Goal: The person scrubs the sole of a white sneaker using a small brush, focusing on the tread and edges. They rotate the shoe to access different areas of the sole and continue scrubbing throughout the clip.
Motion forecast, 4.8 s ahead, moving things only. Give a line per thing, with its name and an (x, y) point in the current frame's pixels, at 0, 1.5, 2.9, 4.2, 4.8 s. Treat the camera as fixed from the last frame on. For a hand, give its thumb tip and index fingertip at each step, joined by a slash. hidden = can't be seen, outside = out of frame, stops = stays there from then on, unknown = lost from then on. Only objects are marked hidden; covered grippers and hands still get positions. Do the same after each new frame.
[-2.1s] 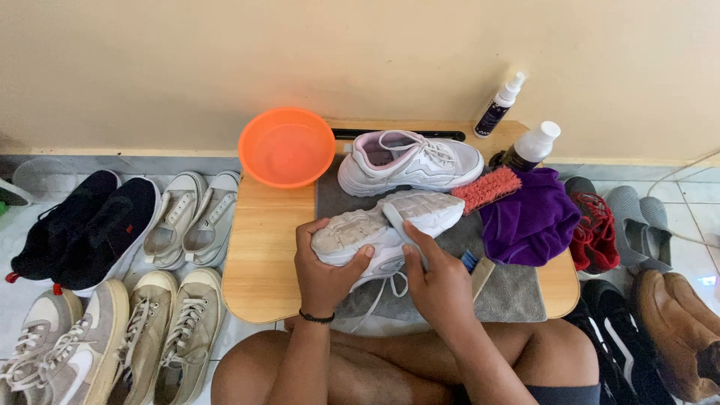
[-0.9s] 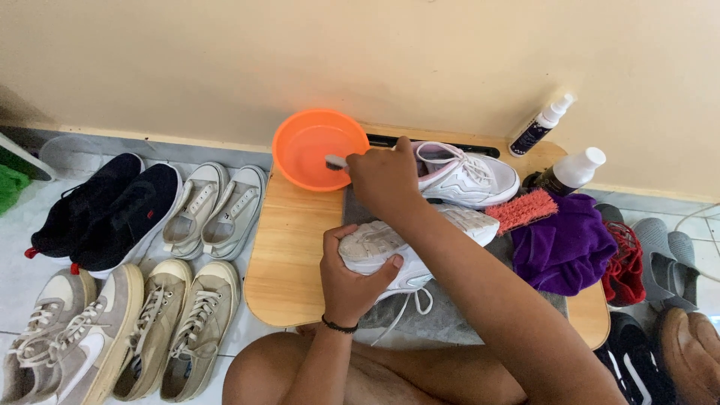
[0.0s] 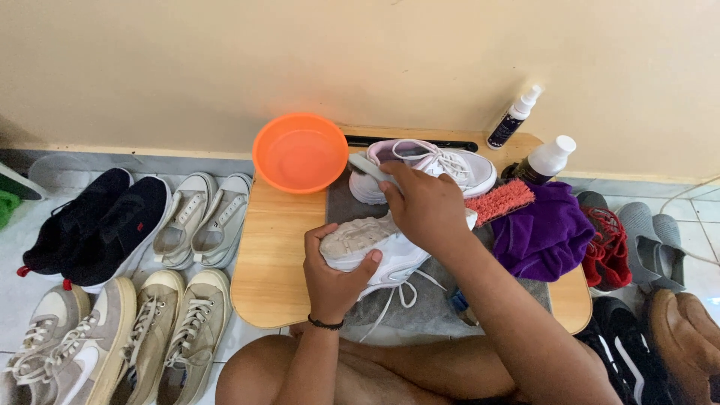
small gray cleaning brush: (372, 170) (341, 176) (428, 262) (413, 257) (407, 236)
right hand: (387, 184)/(384, 166) (349, 188)/(347, 176) (436, 286)/(432, 260) (419, 284)/(415, 261) (413, 261)/(410, 238)

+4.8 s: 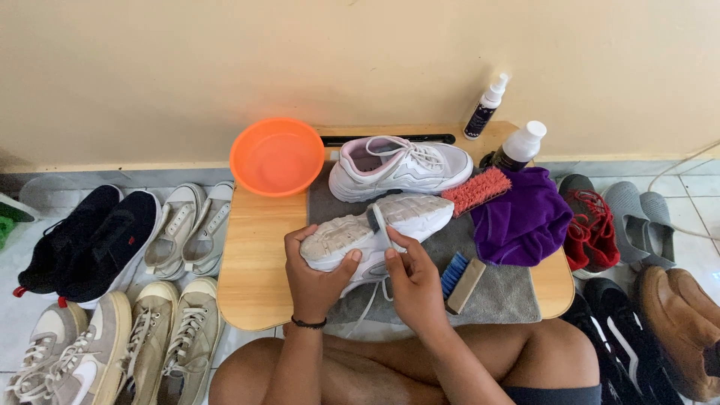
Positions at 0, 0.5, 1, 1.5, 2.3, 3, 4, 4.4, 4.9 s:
small gray cleaning brush: (385, 231) (386, 236) (390, 249) (389, 254) (390, 246) (399, 240) stops
left hand: (360, 251)/(316, 230) (356, 253)/(317, 230) (355, 252)/(317, 229) (353, 249)/(315, 229) (355, 252)/(317, 229) (349, 244)/(320, 215) (577, 227)/(544, 179) (471, 258)/(472, 240) (376, 250)/(353, 215)
right hand: (392, 254)/(388, 232) (392, 260)/(388, 237) (397, 274)/(394, 251) (396, 282)/(393, 259) (397, 271)/(394, 248) (404, 264)/(401, 238) stops

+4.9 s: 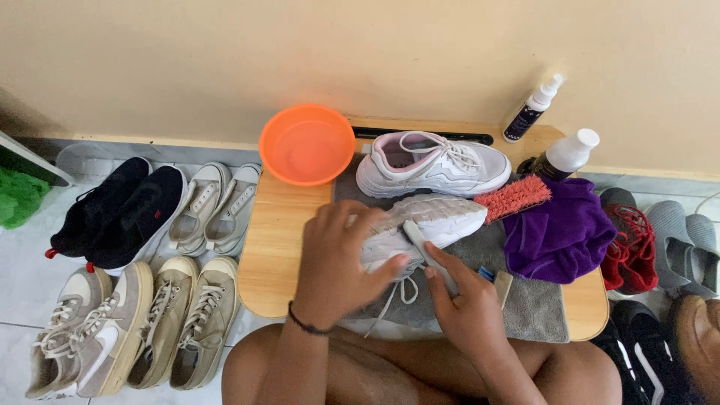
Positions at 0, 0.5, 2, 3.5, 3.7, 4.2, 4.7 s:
white sneaker: (407, 228) (406, 233) (404, 232) (407, 229) (406, 229) (405, 229) (403, 246)
small gray cleaning brush: (424, 246) (425, 252) (426, 247) (418, 281) (417, 263) (411, 267) (456, 251)
left hand: (407, 256)/(385, 216) (388, 263)/(373, 216) (397, 279)/(376, 234) (390, 265)/(369, 212) (389, 264)/(368, 213) (391, 238)/(368, 207) (379, 262)/(361, 228)
right hand: (431, 273)/(428, 246) (432, 276)/(428, 250) (430, 268)/(423, 242) (422, 308)/(421, 282) (416, 286)/(418, 262) (412, 297)/(416, 270) (474, 251)/(467, 249)

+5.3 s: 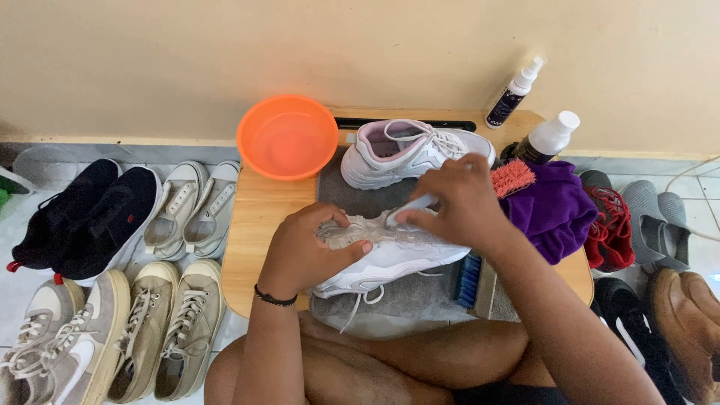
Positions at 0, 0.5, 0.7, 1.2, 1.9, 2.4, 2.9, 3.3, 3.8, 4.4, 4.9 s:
small gray cleaning brush: (412, 209) (404, 221) (406, 215) (399, 219) (409, 228) (408, 222) (410, 226) (412, 219) (411, 230) (413, 217) (418, 233)
left hand: (369, 247)/(348, 230) (366, 244)/(347, 228) (364, 244)/(348, 228) (363, 237)/(346, 226) (369, 241)/(349, 226) (369, 244)/(349, 228) (371, 245)/(351, 230) (371, 247)/(351, 231) (373, 249)/(352, 232) (372, 253)/(351, 234) (376, 264)/(353, 239)
right hand: (398, 212)/(414, 200) (387, 231)/(401, 213) (391, 227)/(404, 208) (387, 230)/(401, 210) (388, 236)/(404, 222) (393, 229)/(409, 215) (391, 234)/(409, 219) (394, 226)/(410, 217) (393, 240)/(407, 226) (393, 221)/(411, 213) (397, 242)/(412, 230)

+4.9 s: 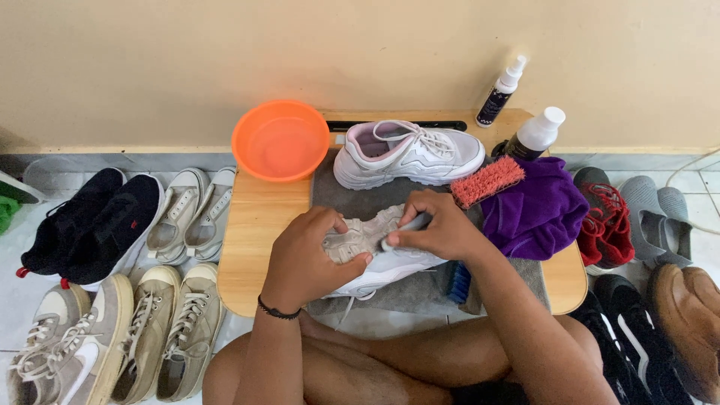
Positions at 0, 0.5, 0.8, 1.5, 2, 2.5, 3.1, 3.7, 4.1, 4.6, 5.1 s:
white sneaker: (380, 251) (379, 252) (379, 251) (377, 252) (379, 252) (378, 251) (384, 244) (390, 227) stops
small gray cleaning brush: (407, 231) (403, 217) (406, 221) (407, 236) (408, 238) (408, 235) (426, 219) (419, 239) (429, 245) (405, 246) (405, 257)
left hand: (365, 261)/(342, 237) (364, 259)/(341, 237) (367, 263)/(344, 239) (367, 266)/(345, 240) (367, 270)/(346, 243) (367, 272)/(347, 245) (371, 276)/(347, 254) (373, 264)/(364, 241) (371, 266)/(363, 209) (370, 262)/(365, 212) (371, 259)/(351, 198)
right hand: (387, 240)/(402, 229) (383, 223)/(406, 217) (386, 230)/(405, 223) (386, 248)/(403, 236) (387, 249)/(403, 237) (388, 244)/(404, 234) (409, 213)/(425, 217) (437, 239)/(424, 234) (444, 254)/(424, 266) (415, 273)/(415, 253) (417, 292)/(406, 263)

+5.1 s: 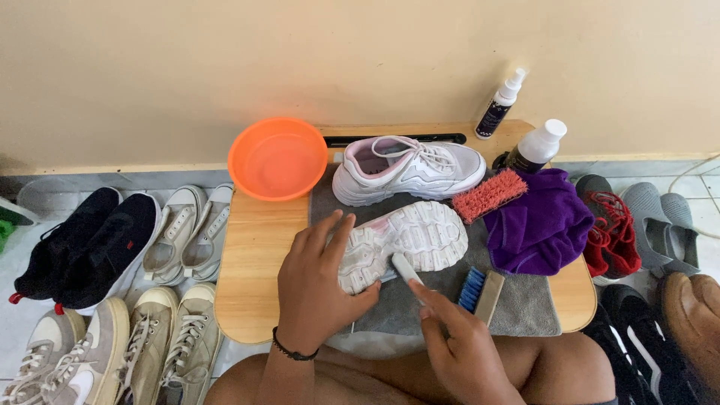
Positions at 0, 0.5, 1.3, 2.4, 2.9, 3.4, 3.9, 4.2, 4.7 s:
small gray cleaning brush: (409, 277) (384, 230) (409, 276) (414, 277) (406, 259) (401, 235) (413, 281) (393, 249) (407, 282)
right hand: (423, 314)/(411, 283) (397, 264)/(385, 236) (422, 309)/(412, 281) (428, 312)/(416, 279) (419, 292)/(409, 263) (412, 273)/(403, 243) (425, 318)/(416, 286) (400, 280)/(393, 253) (415, 318)/(409, 283)

